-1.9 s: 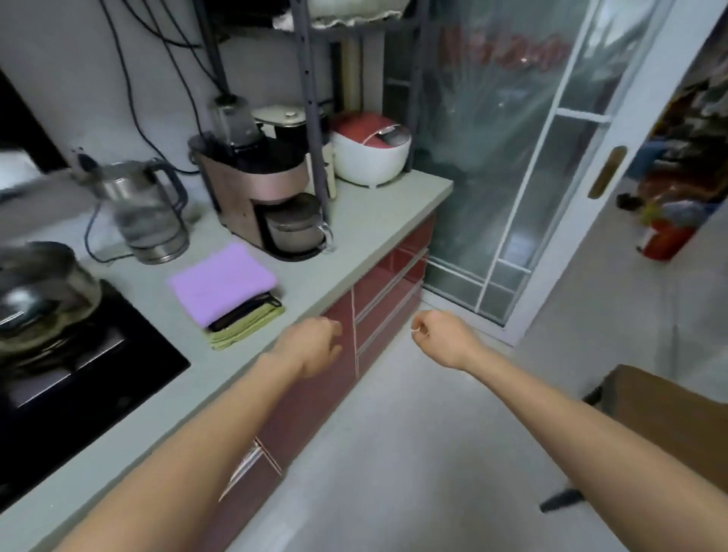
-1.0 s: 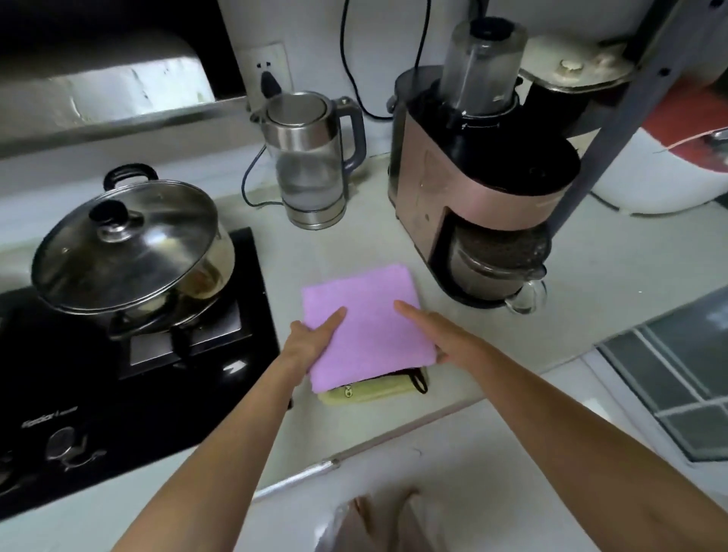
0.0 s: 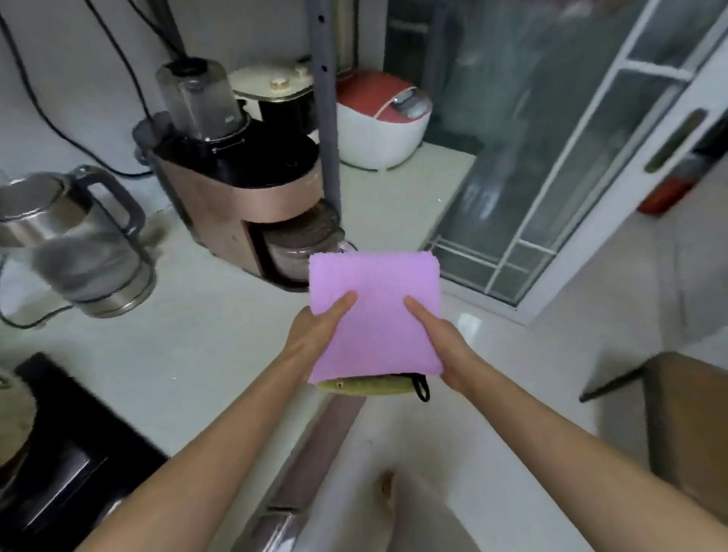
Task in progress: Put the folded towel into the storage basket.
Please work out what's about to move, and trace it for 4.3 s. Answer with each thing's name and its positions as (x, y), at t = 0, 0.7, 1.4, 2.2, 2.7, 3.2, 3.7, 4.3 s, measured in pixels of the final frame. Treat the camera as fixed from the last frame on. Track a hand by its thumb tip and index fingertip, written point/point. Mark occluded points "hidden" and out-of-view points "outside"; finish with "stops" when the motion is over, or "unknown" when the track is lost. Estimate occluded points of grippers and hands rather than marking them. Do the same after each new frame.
gray and green folded towels: (373, 384) outside hidden hidden hidden hidden hidden hidden

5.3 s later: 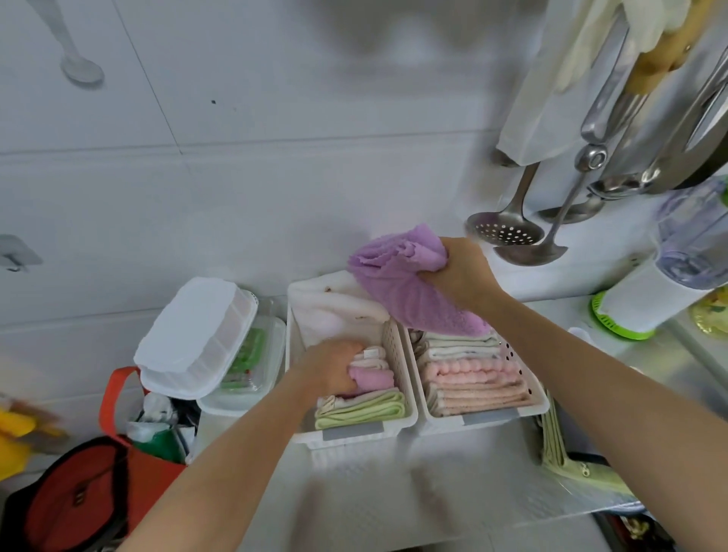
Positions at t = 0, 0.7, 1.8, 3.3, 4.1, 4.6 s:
purple folded towel: (409, 279) (322, 294) (345, 333) (339, 365) (334, 382) (339, 377)
white folded towel: (336, 304) (336, 304) (336, 304) (357, 300) stops
left hand: (361, 383)/(358, 364) (360, 428)/(372, 360) (315, 305)/(326, 290) (345, 277)/(333, 282) (345, 285)/(331, 295) (343, 287)/(333, 300)
right hand: (417, 267)/(418, 266) (361, 311)/(346, 286) (325, 369)/(318, 336) (341, 342)/(348, 344) (321, 366)/(331, 375) (331, 345)/(344, 354)

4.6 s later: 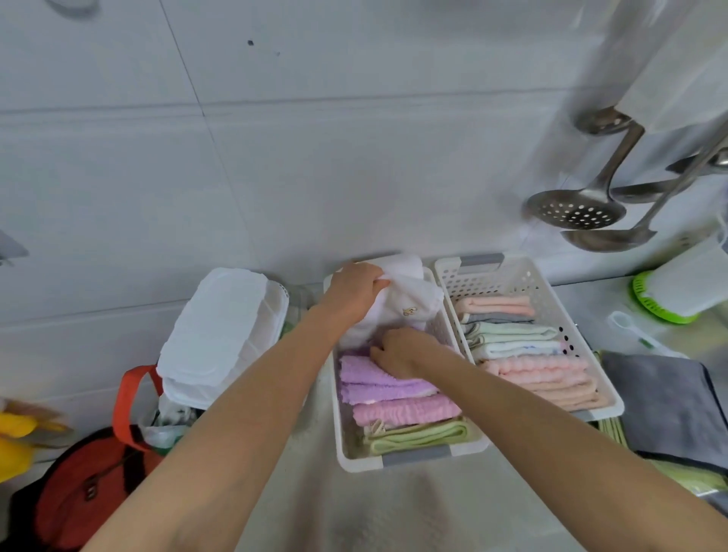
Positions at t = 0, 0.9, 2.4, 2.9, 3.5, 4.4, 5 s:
purple folded towel: (381, 376) (394, 358) (430, 348) stops
gray and green folded towels: (665, 407) (665, 407) (665, 407) (655, 415) (657, 420) (663, 328) (644, 333)
white folded towel: (398, 293) (387, 284) (375, 298) stops
left hand: (385, 277)/(373, 292) (389, 338)/(382, 293) (629, 383)/(621, 363) (630, 397)/(605, 344) (610, 397)/(610, 353) (533, 338)/(509, 294) (571, 434)/(528, 331)
right hand: (373, 342)/(383, 349) (406, 338)/(404, 334) (684, 381)/(682, 378) (665, 402)/(632, 346) (660, 411)/(644, 385) (676, 329)/(691, 298) (663, 353)/(689, 323)

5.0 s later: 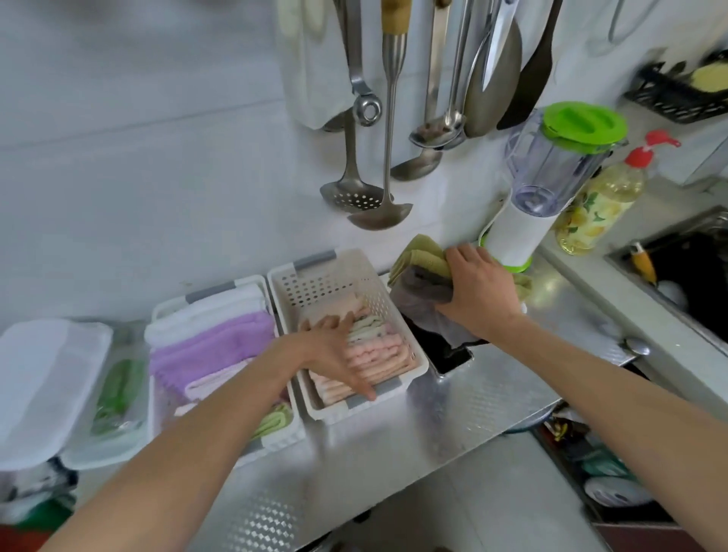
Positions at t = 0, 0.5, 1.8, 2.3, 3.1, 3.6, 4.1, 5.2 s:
gray and green folded towels: (432, 290) (367, 268) (326, 307) (331, 311) (313, 291) (329, 275) (331, 278) (338, 277)
left hand: (375, 395)/(353, 312) (380, 401)/(352, 315) (382, 405)/(355, 336) (311, 271)/(316, 273) (310, 303)/(290, 257) (329, 290)/(316, 233) (332, 265)/(308, 242) (319, 299)/(309, 247)
right hand: (445, 305)/(453, 274) (362, 260)/(357, 232) (339, 338)/(316, 293) (348, 333)/(326, 305) (321, 286)/(309, 253) (360, 298)/(332, 289) (387, 315)/(379, 311) (353, 345)/(337, 337)

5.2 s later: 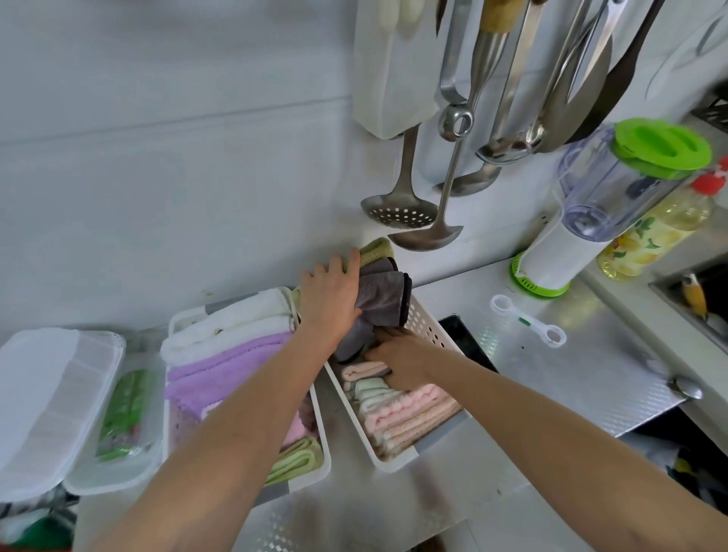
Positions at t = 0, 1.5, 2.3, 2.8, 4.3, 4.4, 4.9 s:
gray and green folded towels: (373, 296) (392, 320) (402, 338) (390, 339) (399, 423) stops
white basket with white, pink and green towels: (245, 398) (245, 398) (245, 398) (245, 398) (247, 427) (249, 431) (243, 441)
white basket with peach towels: (398, 381) (398, 381) (398, 381) (398, 381) (408, 390) (406, 387) (377, 369)
left hand: (351, 317)/(343, 261) (388, 319)/(378, 268) (384, 355)/(382, 283) (371, 352)/(368, 304) (296, 486)/(291, 479) (300, 488)/(293, 490) (309, 496)/(313, 480)
right hand: (386, 371)/(367, 359) (362, 360)/(381, 340) (407, 337)/(398, 281) (395, 323)/(385, 291) (407, 463)/(385, 404) (409, 459)/(377, 404) (394, 415)/(338, 398)

